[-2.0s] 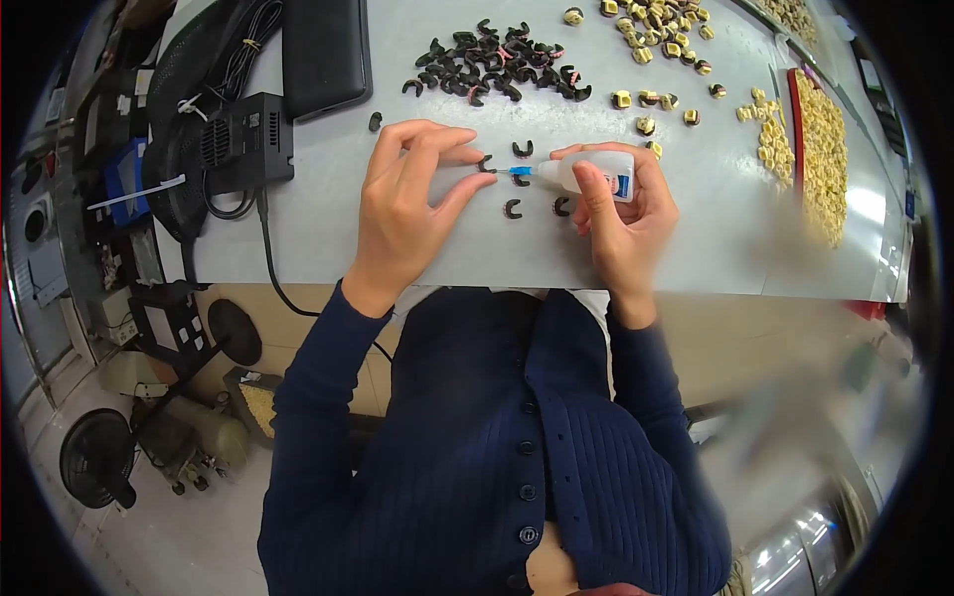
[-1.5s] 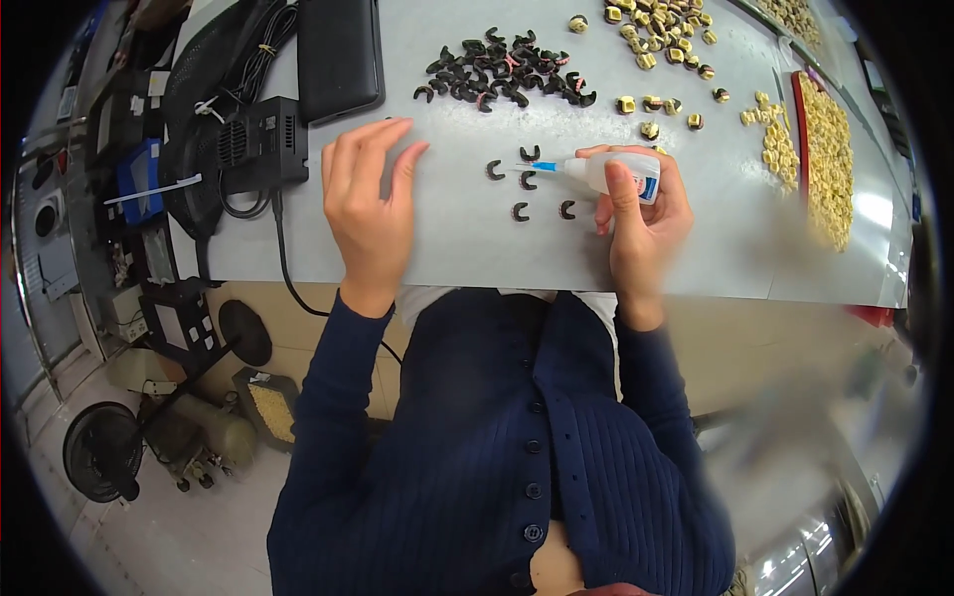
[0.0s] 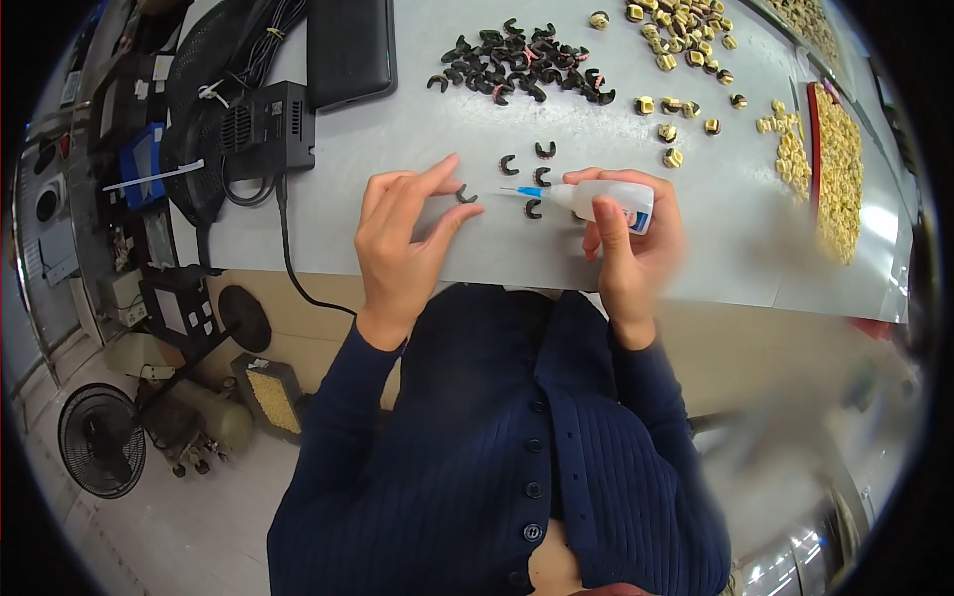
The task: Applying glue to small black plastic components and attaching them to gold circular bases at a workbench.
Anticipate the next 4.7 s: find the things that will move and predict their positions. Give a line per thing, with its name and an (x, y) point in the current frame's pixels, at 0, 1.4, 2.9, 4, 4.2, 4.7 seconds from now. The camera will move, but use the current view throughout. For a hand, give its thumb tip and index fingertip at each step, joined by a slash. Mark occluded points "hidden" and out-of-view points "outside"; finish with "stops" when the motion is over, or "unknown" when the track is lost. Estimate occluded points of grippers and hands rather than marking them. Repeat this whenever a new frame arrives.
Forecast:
glue bottle with blue nozzle: (602, 203) (577, 207) (769, 199) stops
black C-shaped plastic piece: (465, 195) (482, 201) (469, 198) (599, 274) (598, 275) (592, 295)
small gold base: hidden hidden hidden (608, 270) (609, 278) (601, 297)
left hand: (470, 209)/(455, 159) (478, 213)/(474, 159) (460, 207)/(438, 175) (583, 282)/(577, 251) (587, 284)/(585, 258) (581, 290)/(606, 274)
right hand: (592, 195)/(610, 176) (558, 206)/(578, 179) (784, 208)/(797, 207) (619, 272)/(619, 249) (616, 275)/(614, 255) (603, 297)/(597, 282)

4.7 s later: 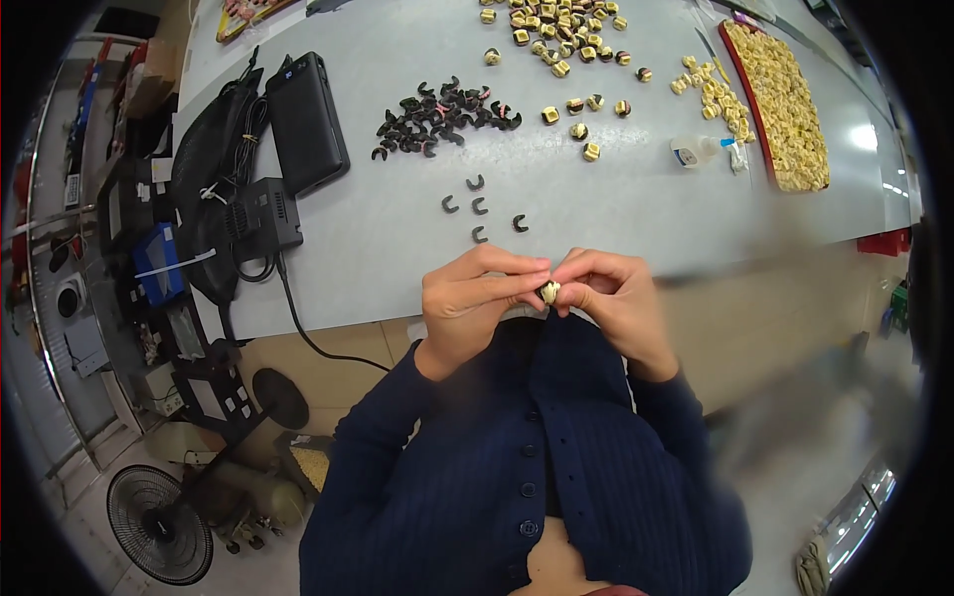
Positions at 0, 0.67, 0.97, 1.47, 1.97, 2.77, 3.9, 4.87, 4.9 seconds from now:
black C-shaped plastic piece: (449, 204) (449, 204) (449, 204) (449, 204) (446, 200) (549, 265) (579, 346) (590, 212) (585, 195)
black C-shaped plastic piece: (543, 292) (579, 245) (611, 109) stops
small gold base: (552, 292) (587, 246) (611, 109) stops
small gold base: hidden hidden hidden hidden hidden (561, 263) (586, 347) (595, 216) (588, 199)
left hand: (537, 292)/(547, 270) (564, 259)/(588, 237) (472, 198)/(471, 159) (443, 230)/(432, 197) (451, 213)/(443, 177) (543, 277)/(538, 228) (579, 344)/(582, 335) (536, 243)/(543, 205) (521, 236)/(524, 198)
right hand: (556, 292)/(549, 281) (588, 250)/(579, 248) (698, 209)/(704, 187) (710, 115)/(716, 105) (762, 132)/(762, 119) (568, 270)/(566, 249) (578, 341)/(580, 337) (599, 216)/(588, 214) (597, 203)/(587, 198)

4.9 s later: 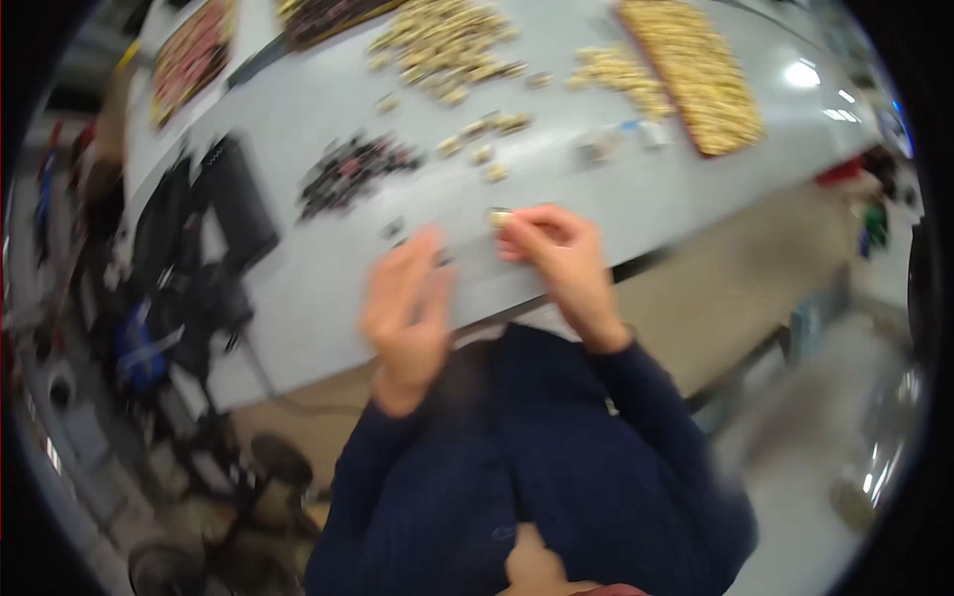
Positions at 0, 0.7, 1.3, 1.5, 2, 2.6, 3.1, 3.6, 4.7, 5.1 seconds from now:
black C-shaped plastic piece: (495, 216) (472, 114) stops
black C-shaped plastic piece: (392, 229) (384, 222) (377, 217) (379, 219) (367, 217) (422, 276) (429, 277) (438, 302) (476, 328) (488, 326)
small gold base: (499, 219) (472, 114) stops
small gold base: hidden hidden hidden hidden (661, 154) (446, 265) (442, 271) (452, 296) (484, 338) (492, 336)
left hand: (441, 272)/(432, 235) (383, 229)/(375, 218) (378, 223)/(375, 213) (375, 228)/(370, 219) (372, 226)/(362, 217) (434, 287)/(386, 252) (444, 286)/(384, 241) (449, 309)/(400, 260) (466, 370)/(443, 250) (500, 353)/(456, 282)
right hand: (508, 220)/(499, 218) (670, 133)/(673, 126) (632, 86)/(641, 79) (649, 81)/(655, 69) (657, 163)/(662, 140) (451, 273)/(445, 243) (449, 276)/(444, 261) (461, 295)/(453, 285) (484, 357)/(500, 337) (484, 359)/(486, 312)

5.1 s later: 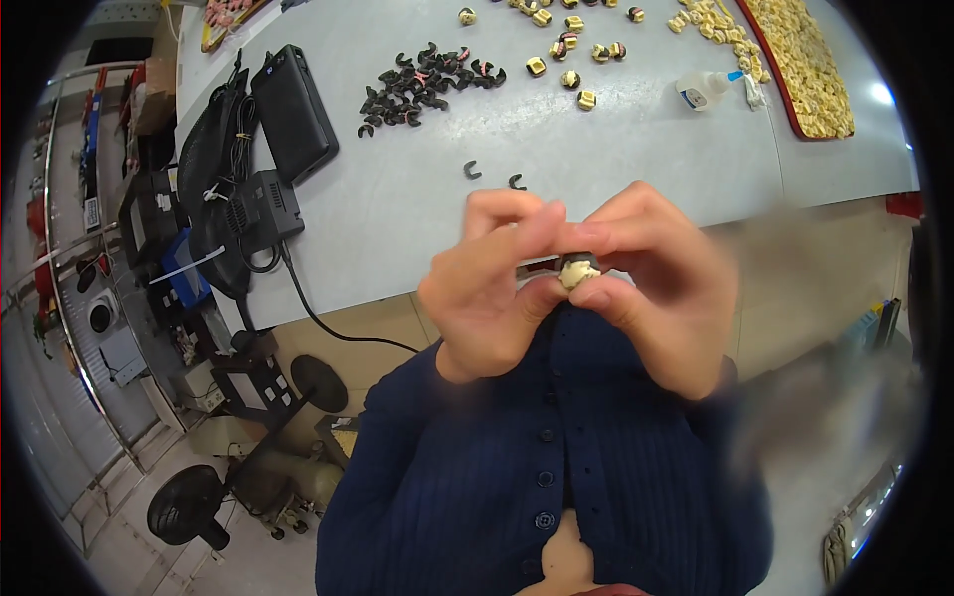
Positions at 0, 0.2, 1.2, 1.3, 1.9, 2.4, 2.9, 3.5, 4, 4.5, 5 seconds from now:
crumpled white tissue: (753, 92) (753, 92) (753, 92) (761, 97) (592, 86) (612, 110) (545, 178) (601, 178) (613, 181) (577, 160) (659, 143)
black C-shaped plastic piece: (577, 261) (607, 255) hidden hidden hidden hidden hidden hidden hidden hidden hidden
small gold base: (578, 274) (599, 263) hidden hidden hidden hidden hidden hidden hidden hidden hidden
left hand: (581, 296)/(548, 203) (575, 262)/(587, 202) (426, 230)/(471, 160) (432, 220)/(511, 158) (444, 236)/(528, 178) (426, 243)/(509, 186) (460, 238)/(544, 175) (446, 254)/(578, 173) (438, 227)/(587, 169) (549, 279)/(578, 221) (444, 209)/(434, 178)
right hand: (564, 299)/(576, 245) (584, 287)/(595, 212) (770, 110)/(785, 98) (760, 96)/(770, 85) (607, 103)/(602, 79) (643, 119)/(621, 103) (572, 209)/(561, 191) (614, 207)/(610, 176) (619, 213)/(617, 172) (588, 182)/(581, 156) (659, 156)/(665, 129)

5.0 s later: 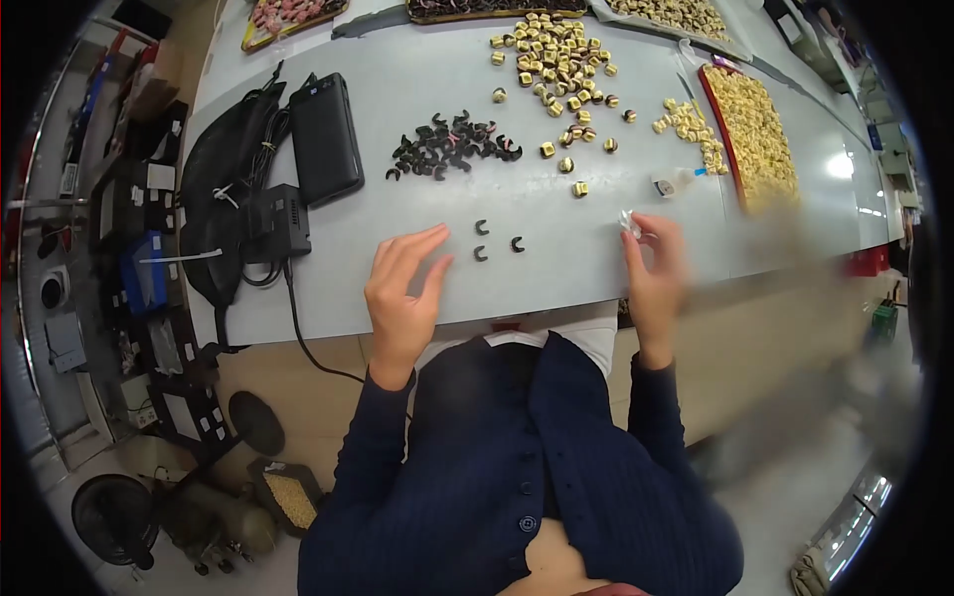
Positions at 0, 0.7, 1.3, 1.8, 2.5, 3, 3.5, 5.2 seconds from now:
black C-shaped plastic piece: (480, 253) (476, 255) (515, 275) (559, 282) (559, 287) (554, 290) (554, 327) (691, 153)
small gold base: hidden hidden (679, 249) (582, 276) (569, 290) (562, 293) (561, 329) (691, 153)
left hand: (445, 260)/(445, 231) (457, 268)/(439, 225) (492, 287)/(470, 240) (547, 296)/(528, 246) (551, 299)/(543, 252) (548, 299)/(557, 274) (546, 326)/(559, 316) (456, 247)/(458, 209)
right hand: (626, 234)/(634, 213) (704, 176)/(707, 167) (674, 257)/(678, 242) (580, 284)/(580, 266) (568, 295)/(563, 277) (565, 299)/(565, 270) (561, 331)/(563, 326) (673, 227)/(674, 215)

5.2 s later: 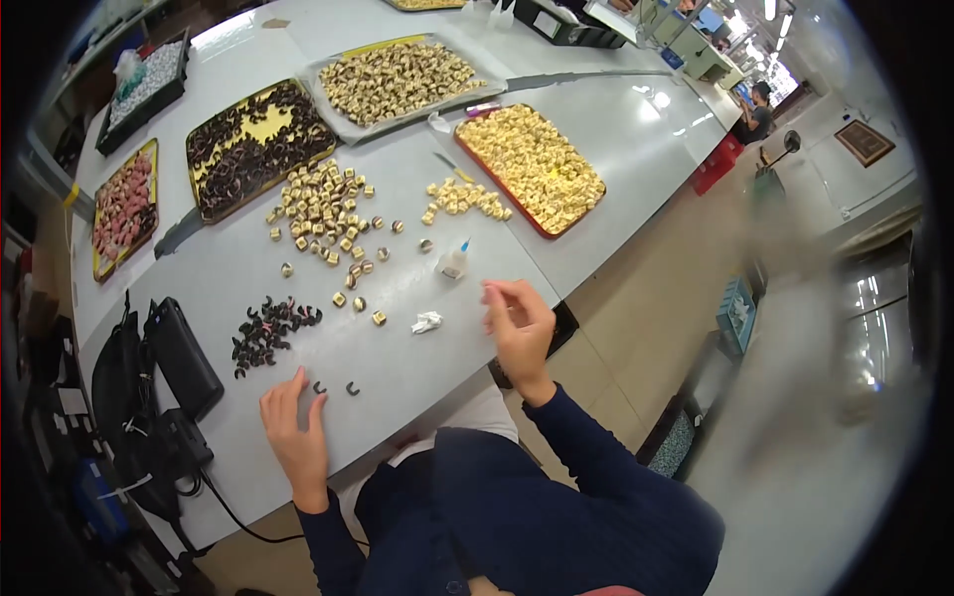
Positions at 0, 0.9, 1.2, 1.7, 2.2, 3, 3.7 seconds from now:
black C-shaped plastic piece: (319, 389) (319, 389) (319, 389) (331, 383) (341, 379) (366, 392) (391, 402)
small gold base: hidden hidden hidden hidden hidden (397, 379) (406, 397)
left hand: (320, 401)/(304, 372) (330, 396)/(311, 369) (351, 382)/(338, 360) (350, 377)/(344, 369) (341, 387)/(341, 370) (377, 399)/(370, 378) (400, 412)/(393, 387)
right hand: (485, 294)/(483, 282) (499, 221)/(495, 210) (502, 218)/(501, 208) (500, 219)/(498, 209) (510, 212)/(512, 203) (405, 378)/(394, 341) (411, 396)/(385, 377)

